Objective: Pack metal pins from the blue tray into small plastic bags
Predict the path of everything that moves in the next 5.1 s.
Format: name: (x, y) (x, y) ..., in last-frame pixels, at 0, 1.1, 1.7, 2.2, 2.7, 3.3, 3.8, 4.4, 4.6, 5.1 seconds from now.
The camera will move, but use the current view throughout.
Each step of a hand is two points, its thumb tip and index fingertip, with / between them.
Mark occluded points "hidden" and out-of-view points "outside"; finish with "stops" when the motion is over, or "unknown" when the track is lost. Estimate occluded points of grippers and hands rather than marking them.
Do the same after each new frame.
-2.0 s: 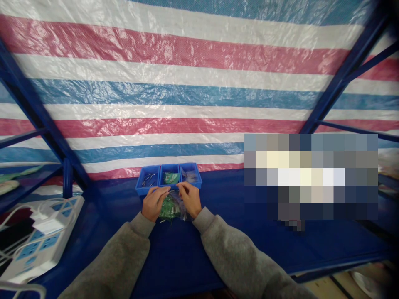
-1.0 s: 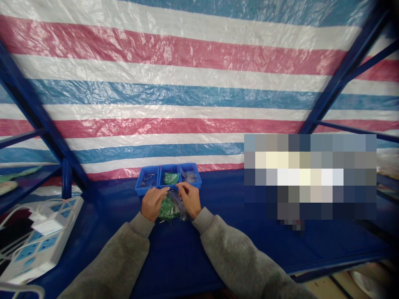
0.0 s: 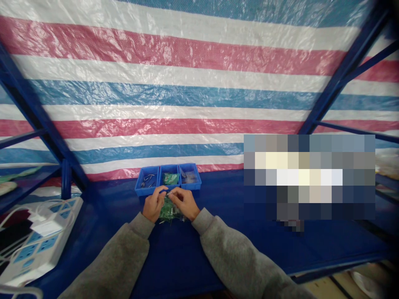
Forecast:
small clear plastic bag: hidden hidden hidden (184, 194) (179, 192) (172, 190) (167, 193) stops
thin metal pin: hidden (149, 176) (164, 188) (166, 191) (166, 191) (168, 188) (166, 193) (168, 191) (168, 192) hidden
left hand: (164, 194)/(167, 189) (149, 178)/(148, 176) (164, 191)/(166, 189) (166, 194)/(168, 191) (165, 194)/(168, 191) (166, 194)/(169, 188) (165, 193)/(166, 193) (167, 195)/(168, 192) (167, 195)/(169, 194) (165, 194)/(166, 200)
right hand: (170, 196)/(170, 199) (185, 184)/(185, 192) (189, 201)/(189, 197) (186, 198)/(188, 197) (182, 194)/(183, 194) (175, 190)/(173, 193) (169, 192)/(168, 196) (173, 191)/(171, 193) (173, 191)/(173, 197) (172, 193)/(170, 194)

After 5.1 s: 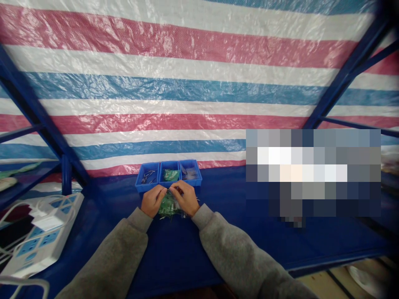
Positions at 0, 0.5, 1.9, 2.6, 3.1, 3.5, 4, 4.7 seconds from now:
left hand: (165, 191)/(166, 196) (165, 190)/(168, 192) (164, 188)/(165, 188) (164, 189)/(166, 189) (164, 189)/(166, 189) (165, 189)/(166, 189) (166, 189)/(167, 190) (165, 190)/(165, 192)

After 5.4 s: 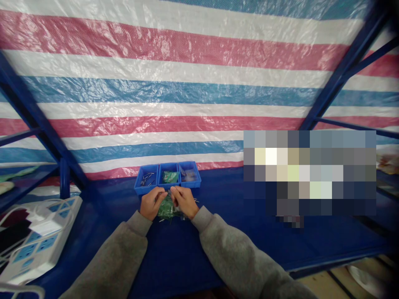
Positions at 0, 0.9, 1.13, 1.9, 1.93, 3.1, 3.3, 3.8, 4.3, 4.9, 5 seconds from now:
left hand: (166, 194)/(165, 196) (162, 194)/(159, 206) (164, 194)/(164, 201) (169, 198)/(167, 197) (169, 198)/(168, 197) (163, 194)/(160, 207) (162, 193)/(158, 208) (161, 194)/(156, 209) (161, 195)/(158, 210) (164, 195)/(166, 198) (165, 196)/(166, 198)
right hand: (173, 188)/(175, 202) (168, 194)/(170, 202) (170, 191)/(173, 203) (173, 188)/(179, 203) (173, 188)/(179, 203) (172, 190)/(175, 208) (170, 192)/(170, 202) (167, 197)/(173, 205) (169, 195)/(174, 206) (172, 190)/(178, 207) (172, 189)/(178, 207)

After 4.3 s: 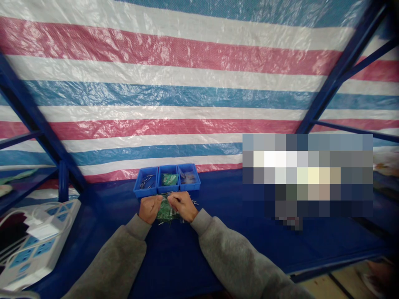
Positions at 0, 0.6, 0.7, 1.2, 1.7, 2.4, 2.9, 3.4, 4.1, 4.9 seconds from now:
left hand: (160, 197)/(158, 212) (164, 197)/(165, 200) (164, 198)/(166, 200) (162, 196)/(160, 208) (162, 195)/(163, 201) (161, 194)/(165, 194) (165, 196)/(169, 193) (161, 194)/(165, 191) (165, 196)/(166, 193) (163, 196)/(163, 200)
right hand: (168, 197)/(173, 209) (171, 193)/(177, 210) (172, 192)/(177, 209) (172, 191)/(172, 201) (170, 195)/(169, 198) (175, 189)/(171, 190) (175, 189)/(171, 190) (175, 189)/(171, 190) (172, 191)/(172, 198) (170, 194)/(171, 205)

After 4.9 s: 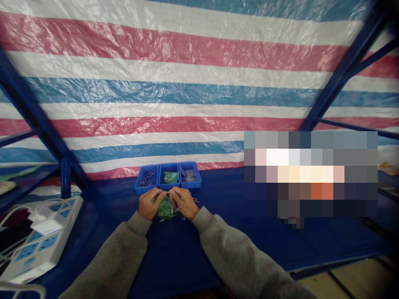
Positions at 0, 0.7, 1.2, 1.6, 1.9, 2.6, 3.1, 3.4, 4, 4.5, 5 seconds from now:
left hand: (164, 193)/(164, 198) (162, 191)/(163, 189) (166, 192)/(165, 193) (164, 192)/(168, 191) (163, 192)/(162, 188) (166, 193)/(166, 196) (166, 195)/(165, 197) (163, 194)/(165, 191) (159, 186)/(160, 181) (161, 189)/(164, 187) (163, 190)/(166, 185)
right hand: (171, 191)/(172, 202) (174, 189)/(176, 202) (174, 188)/(177, 202) (176, 187)/(175, 198) (171, 191)/(170, 196) (172, 189)/(172, 199) (171, 191)/(175, 204) (172, 190)/(175, 203) (184, 190)/(186, 191) (186, 192)/(186, 194) (177, 188)/(178, 192)

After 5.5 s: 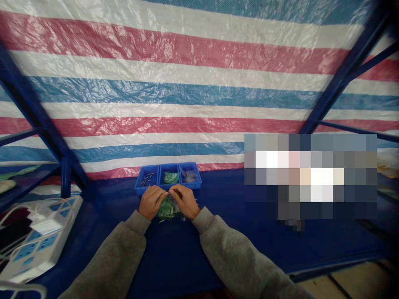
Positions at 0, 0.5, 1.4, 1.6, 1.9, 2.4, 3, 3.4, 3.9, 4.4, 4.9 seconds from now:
left hand: (166, 194)/(166, 197) (164, 194)/(164, 200) (165, 193)/(166, 193) (164, 194)/(166, 191) (162, 191)/(163, 188) (163, 191)/(163, 190) (163, 192)/(167, 187) (161, 191)/(163, 186) (164, 192)/(163, 187) (164, 192)/(165, 193) (165, 193)/(163, 201)

